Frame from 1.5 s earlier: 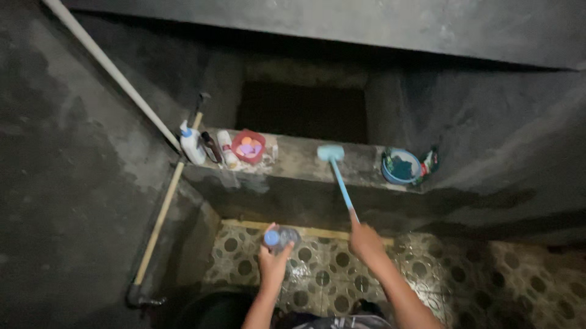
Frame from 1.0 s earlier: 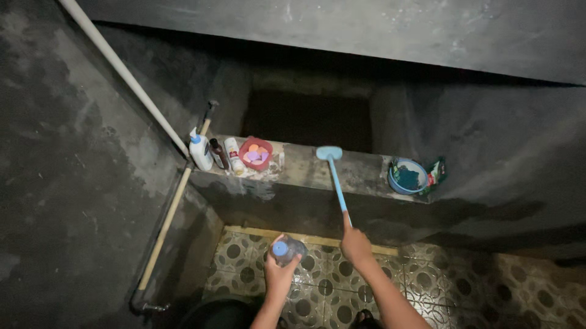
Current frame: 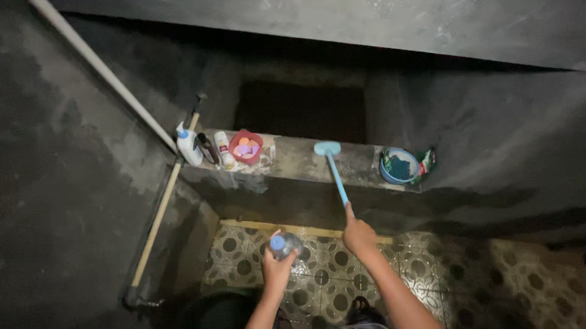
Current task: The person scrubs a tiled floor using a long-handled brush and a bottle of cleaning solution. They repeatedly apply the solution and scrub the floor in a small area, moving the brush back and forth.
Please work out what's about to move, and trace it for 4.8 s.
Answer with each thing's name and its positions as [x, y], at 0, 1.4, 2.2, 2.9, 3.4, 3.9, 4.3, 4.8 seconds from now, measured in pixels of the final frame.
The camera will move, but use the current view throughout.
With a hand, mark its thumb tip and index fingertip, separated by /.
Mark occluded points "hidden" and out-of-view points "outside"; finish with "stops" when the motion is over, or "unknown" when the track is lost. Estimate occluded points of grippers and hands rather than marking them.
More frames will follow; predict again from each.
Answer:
light blue long-handled scrub brush: [338, 180] [342, 191] [361, 206] [364, 197] [373, 210] [365, 206] [360, 195] [357, 181]
clear plastic bottle with blue cap: [286, 244] [291, 245] [287, 250] [321, 246] [311, 245] [307, 247] [315, 243] [317, 243]
left hand: [295, 253]/[281, 235] [302, 253]/[290, 232] [298, 257]/[286, 238] [332, 256]/[316, 234] [323, 253]/[309, 232] [319, 256]/[306, 231] [326, 250]/[313, 226] [328, 249]/[313, 228]
right hand: [351, 231]/[350, 204] [353, 239]/[353, 209] [383, 260]/[379, 226] [387, 252]/[384, 224] [399, 263]/[393, 232] [386, 250]/[381, 221] [380, 232]/[377, 214] [382, 205]/[373, 189]

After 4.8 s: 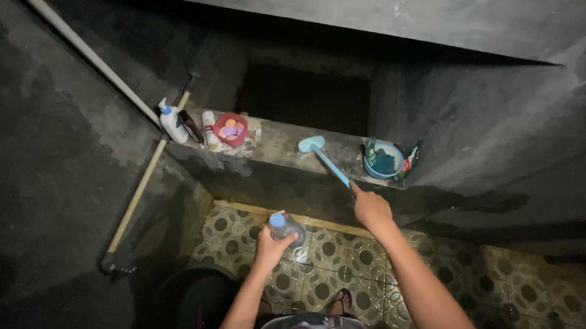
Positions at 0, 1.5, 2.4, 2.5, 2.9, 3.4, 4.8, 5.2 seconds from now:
light blue long-handled scrub brush: [336, 170] [344, 186] [326, 168] [330, 183] [306, 157] [336, 172] [322, 187] [278, 183]
clear plastic bottle with blue cap: [286, 228] [264, 230] [265, 226] [259, 225] [254, 222] [251, 229] [260, 230] [234, 239]
left hand: [296, 235]/[284, 213] [276, 236]/[262, 221] [275, 234]/[263, 214] [268, 232]/[258, 212] [262, 233]/[254, 211] [260, 238]/[250, 224] [271, 239]/[260, 217] [244, 246]/[235, 224]
right hand: [358, 196]/[352, 179] [363, 218]/[361, 201] [341, 206]/[341, 187] [346, 219]/[345, 199] [318, 191]/[321, 174] [346, 209]/[351, 195] [351, 227]/[341, 207] [317, 223]/[300, 201]

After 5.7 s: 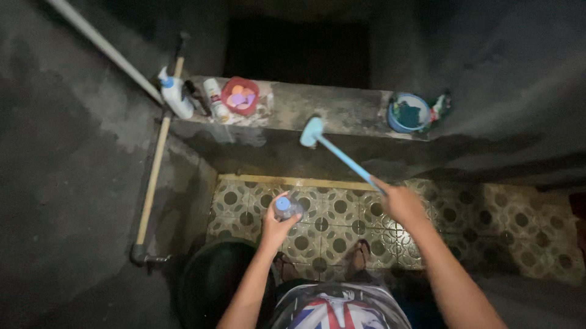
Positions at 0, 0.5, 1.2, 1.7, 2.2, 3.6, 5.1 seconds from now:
light blue long-handled scrub brush: [347, 160] [411, 162] [378, 153] [388, 149] [394, 158] [335, 137] [294, 93]
clear plastic bottle with blue cap: [287, 207] [311, 211] [318, 211] [295, 209] [312, 209] [290, 207] [269, 215]
left hand: [299, 216]/[287, 193] [325, 217]/[308, 196] [332, 219]/[316, 196] [307, 216]/[291, 196] [325, 217]/[309, 194] [303, 216]/[291, 194] [283, 224]/[269, 202]
right hand: [384, 198]/[374, 179] [446, 191]/[442, 177] [409, 171]/[402, 165] [417, 175]/[414, 169] [422, 184]/[419, 177] [352, 176]/[353, 157] [306, 117]/[305, 104]

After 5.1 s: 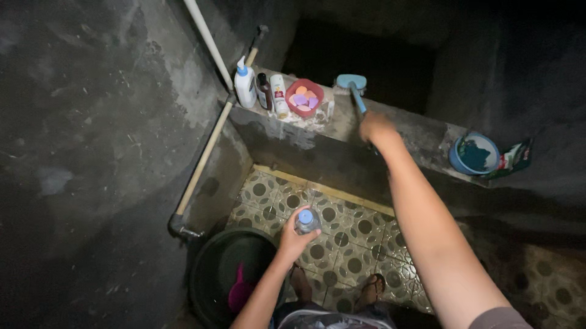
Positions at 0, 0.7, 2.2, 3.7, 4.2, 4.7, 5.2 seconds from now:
light blue long-handled scrub brush: [361, 105] [359, 120] [358, 159] [427, 163] [421, 175] [402, 144] [400, 130]
clear plastic bottle with blue cap: [307, 220] [302, 223] [298, 221] [364, 229] [352, 238] [348, 229] [348, 211]
left hand: [319, 233]/[310, 208] [314, 233]/[302, 209] [308, 230]/[299, 207] [375, 242]/[369, 217] [363, 249]/[353, 224] [358, 241]/[350, 216] [360, 220]/[346, 196]
right hand: [367, 132]/[368, 119] [367, 145]/[368, 137] [370, 197]/[371, 176] [425, 200]/[435, 183] [428, 219]/[435, 199] [405, 182]/[410, 168] [407, 167]/[410, 151]

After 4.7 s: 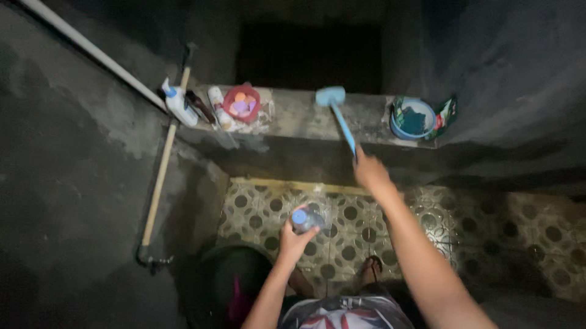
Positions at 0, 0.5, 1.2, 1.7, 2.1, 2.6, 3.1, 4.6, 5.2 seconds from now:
light blue long-handled scrub brush: [344, 126] [339, 114] [356, 120] [361, 152] [365, 155] [364, 147] [355, 129] [373, 161] [348, 174]
clear plastic bottle with blue cap: [307, 220] [301, 203] [319, 206] [322, 206] [313, 210] [315, 210] [314, 205] [299, 216] [288, 219]
left hand: [317, 229]/[306, 207] [314, 209]/[297, 189] [332, 213]/[318, 191] [334, 214]/[321, 194] [326, 218]/[311, 197] [327, 217]/[313, 197] [325, 214]/[311, 192] [313, 221]/[298, 206] [300, 225]/[286, 205]
right hand: [355, 162]/[358, 148] [354, 147]/[355, 131] [365, 159]/[368, 140] [380, 196]/[379, 171] [389, 196]/[385, 173] [387, 184]/[385, 164] [375, 167]/[373, 147] [401, 193]/[394, 174] [383, 204]/[383, 198]

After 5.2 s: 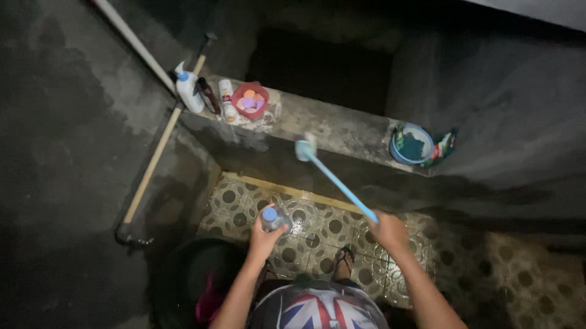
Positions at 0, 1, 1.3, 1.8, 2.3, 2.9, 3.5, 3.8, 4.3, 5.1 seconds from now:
light blue long-handled scrub brush: [341, 185] [359, 198] [368, 200] [369, 195] [352, 175] [373, 202] [410, 212] [426, 209] [422, 204] [434, 208]
clear plastic bottle with blue cap: [275, 218] [297, 222] [279, 232] [274, 225] [280, 219] [318, 222] [321, 225] [314, 229] [323, 223] [333, 218]
left hand: [286, 226]/[275, 205] [307, 232]/[298, 208] [289, 240]/[277, 218] [283, 233]/[276, 211] [288, 231]/[282, 207] [327, 231]/[323, 209] [329, 237]/[324, 213] [323, 238]/[315, 215] [333, 233]/[326, 209] [341, 230]/[335, 205]
right hand: [369, 219]/[370, 213] [390, 235]/[395, 238] [393, 235]/[400, 238] [384, 238]/[383, 237] [366, 213]/[366, 221] [391, 246]/[388, 248] [405, 222]/[408, 228] [428, 219]/[428, 223] [430, 209]/[430, 214] [443, 214]/[443, 218]

